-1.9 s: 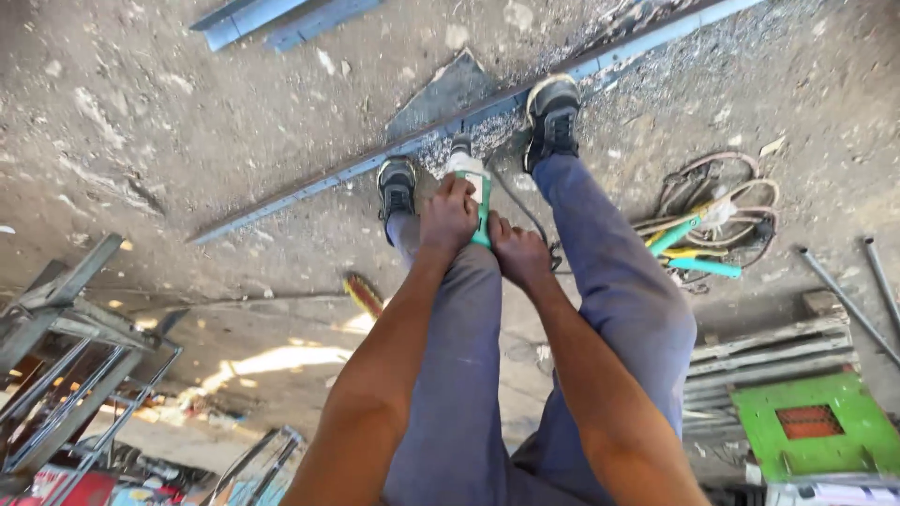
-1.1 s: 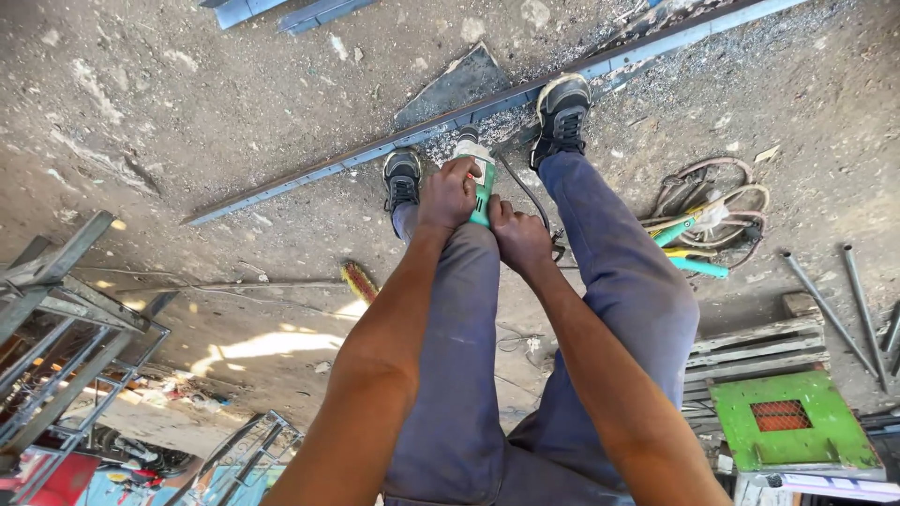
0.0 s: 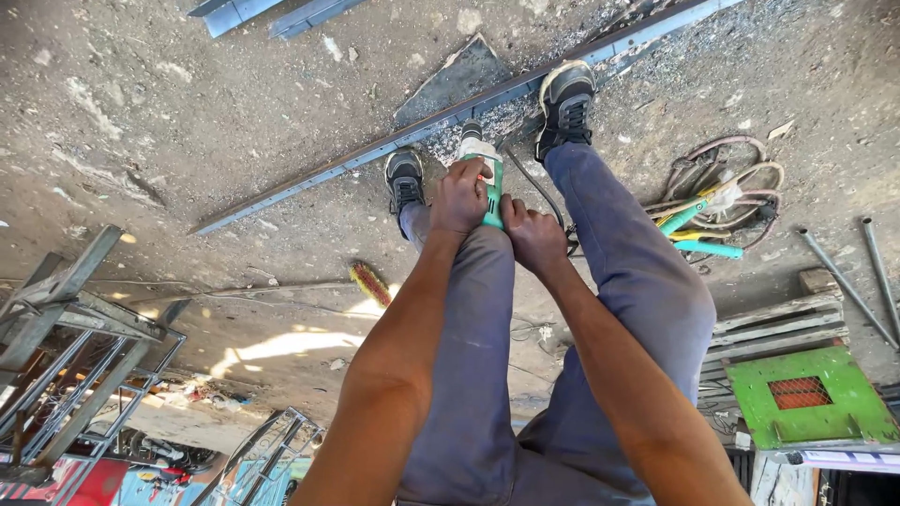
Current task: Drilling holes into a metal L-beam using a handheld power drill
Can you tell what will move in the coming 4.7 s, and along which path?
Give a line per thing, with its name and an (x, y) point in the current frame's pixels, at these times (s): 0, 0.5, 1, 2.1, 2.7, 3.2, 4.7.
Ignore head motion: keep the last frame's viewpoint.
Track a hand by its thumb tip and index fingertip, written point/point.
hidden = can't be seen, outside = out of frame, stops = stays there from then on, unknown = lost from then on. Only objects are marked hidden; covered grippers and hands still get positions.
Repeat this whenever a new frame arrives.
green and white power drill: (481, 174) (481, 172) (482, 171) (483, 176) (483, 175) (483, 174) (489, 201)
left hand: (477, 182)/(486, 179) (472, 180)/(483, 178) (471, 175)/(484, 171) (473, 180)/(485, 178) (473, 179)/(485, 177) (471, 179)/(485, 177) (523, 195)/(490, 181)
right hand: (515, 225)/(508, 197) (513, 222)/(507, 195) (512, 219)/(507, 196) (516, 221)/(509, 202) (516, 221)/(510, 202) (517, 221)/(510, 200) (518, 249)/(517, 228)

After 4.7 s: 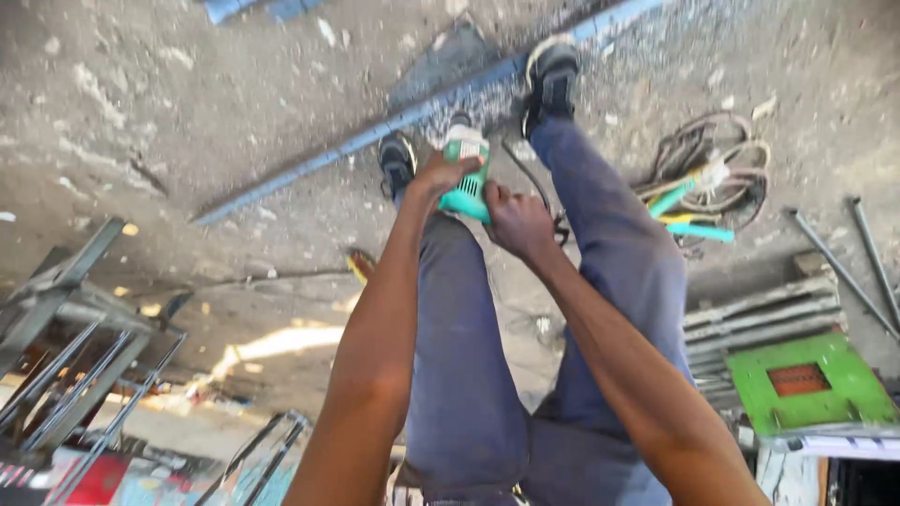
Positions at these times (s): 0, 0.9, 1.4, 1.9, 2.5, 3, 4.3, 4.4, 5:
green and white power drill: (465, 169) (492, 151) (506, 154) (507, 147) (500, 139) (501, 134) (488, 139) (489, 139) (489, 131)
left hand: (497, 161)/(468, 153) (508, 143)/(483, 130) (519, 149)/(491, 140) (525, 139)/(484, 132) (496, 130)/(476, 113) (506, 140)/(512, 134) (476, 148)/(485, 151) (476, 147)/(484, 150) (480, 140)/(488, 142)
right hand: (493, 214)/(492, 193) (503, 200)/(514, 171) (528, 208)/(531, 177) (528, 202)/(533, 168) (519, 198)/(523, 172) (536, 183)/(528, 170) (519, 178)/(513, 161) (519, 179)/(513, 160) (530, 157)/(519, 152)

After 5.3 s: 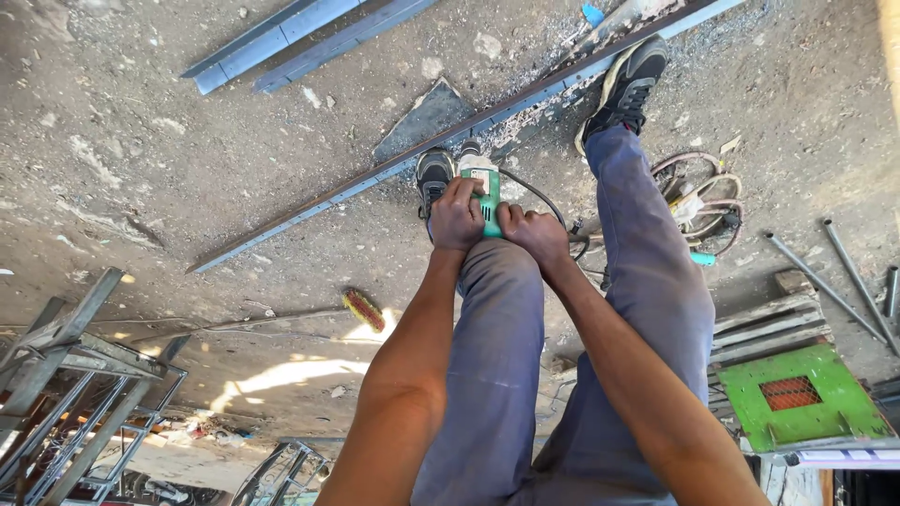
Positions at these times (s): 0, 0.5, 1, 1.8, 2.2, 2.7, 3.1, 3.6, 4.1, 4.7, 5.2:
green and white power drill: (480, 190) (481, 189) (486, 188) (480, 189) (477, 184) (473, 187) (483, 187) (484, 186) (485, 186) (488, 198) (535, 193)
left hand: (473, 196)/(480, 196) (471, 194)/(479, 195) (475, 193)/(485, 193) (483, 192)/(486, 186) (471, 196)/(478, 185) (470, 194)/(474, 185) (478, 192)/(483, 184) (472, 191)/(480, 191) (472, 187)/(480, 185) (482, 188)/(459, 184) (561, 194)/(530, 181)
right hand: (518, 215)/(508, 211) (516, 214)/(508, 215) (519, 220)/(512, 217) (518, 228)/(511, 221) (501, 233)/(506, 224) (503, 232)/(503, 220) (515, 220)/(510, 210) (516, 220)/(511, 213) (516, 219)/(514, 213) (526, 230)/(514, 216) (552, 241)/(557, 218)

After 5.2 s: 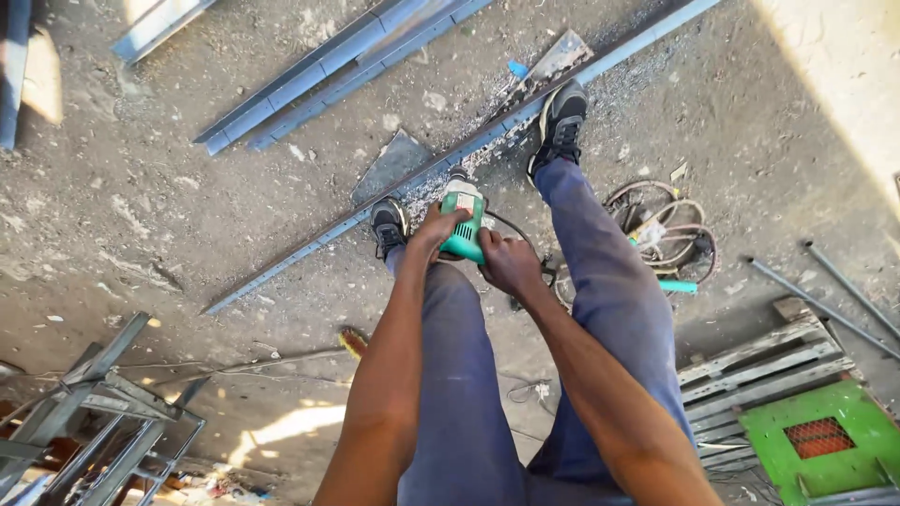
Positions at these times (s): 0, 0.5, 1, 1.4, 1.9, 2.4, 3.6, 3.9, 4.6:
green and white power drill: (463, 219) (462, 215) (464, 212) (467, 208) (468, 204) stops
left hand: (479, 218)/(461, 210) (474, 211)/(454, 201) (471, 210)/(453, 201) (473, 206)/(456, 199) (475, 204)/(460, 202) (494, 203)/(447, 193) (499, 198)/(453, 190) stops
right hand: (484, 263)/(486, 241) (488, 259)/(486, 235) (489, 254)/(485, 236) (498, 253)/(493, 232) (498, 250)/(494, 230) (492, 249)/(489, 230) (491, 248)/(488, 216) stops

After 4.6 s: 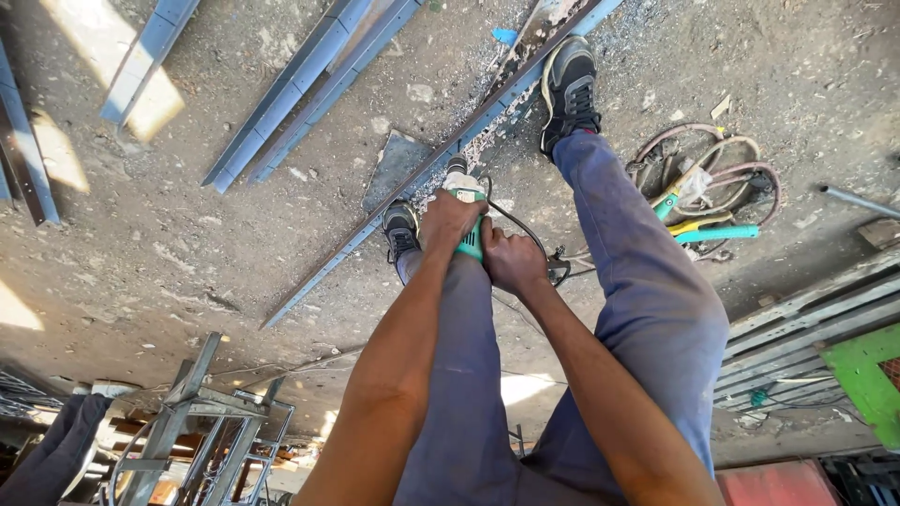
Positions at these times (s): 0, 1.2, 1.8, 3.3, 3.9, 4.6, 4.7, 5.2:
green and white power drill: (465, 208) (465, 208) (464, 208) (463, 211) (477, 253) (505, 214) (500, 209) (501, 206)
left hand: (489, 206)/(446, 200) (488, 202)/(447, 197) (490, 204)/(447, 200) (491, 201)/(449, 200) (507, 232)/(453, 218) (533, 204)/(504, 197) (521, 201)/(494, 196) (520, 196)/(504, 191)
right hand: (496, 255)/(490, 221) (492, 248)/(487, 216) (492, 250)/(487, 216) (492, 236)/(483, 209) (506, 297)/(504, 258) (523, 268)/(530, 223) (520, 261)/(529, 218) (533, 255)/(529, 211)

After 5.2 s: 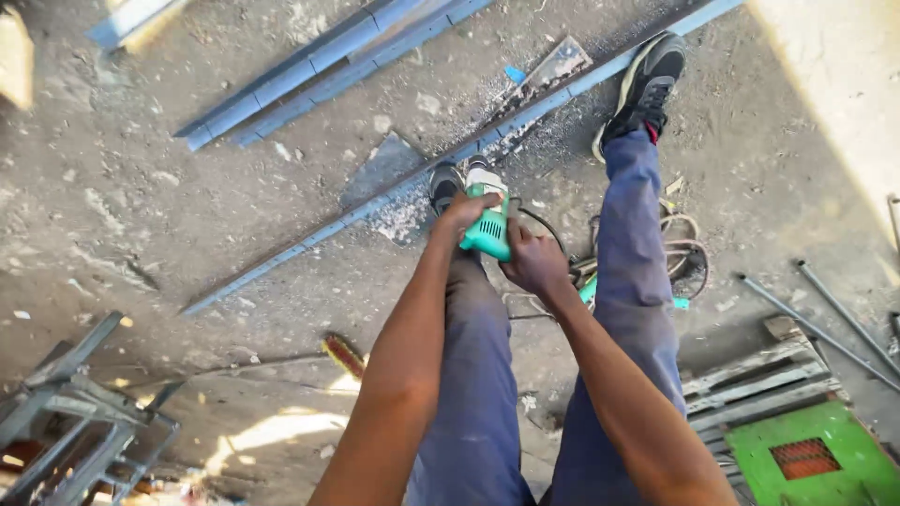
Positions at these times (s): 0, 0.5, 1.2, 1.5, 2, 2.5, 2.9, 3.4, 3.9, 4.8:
green and white power drill: (487, 211) (504, 199) (499, 198) (494, 194) (491, 195) (495, 196) (498, 193) (491, 190) stops
left hand: (508, 202)/(491, 200) (523, 192)/(505, 190) (520, 189)/(490, 189) (518, 180)/(486, 185) (486, 191)/(478, 185) (492, 201)/(496, 196) (496, 200)/(503, 197) (489, 196)/(497, 193) (491, 194)/(499, 190) (480, 191)/(489, 191)
right hand: (507, 263)/(511, 221) (521, 252)/(529, 210) (516, 249)/(525, 210) (511, 244)/(521, 207) (507, 254)/(513, 210) (525, 239)/(518, 210) (537, 232)/(522, 203) (532, 221)/(519, 199) (533, 219)/(525, 206) (523, 223)/(515, 199)

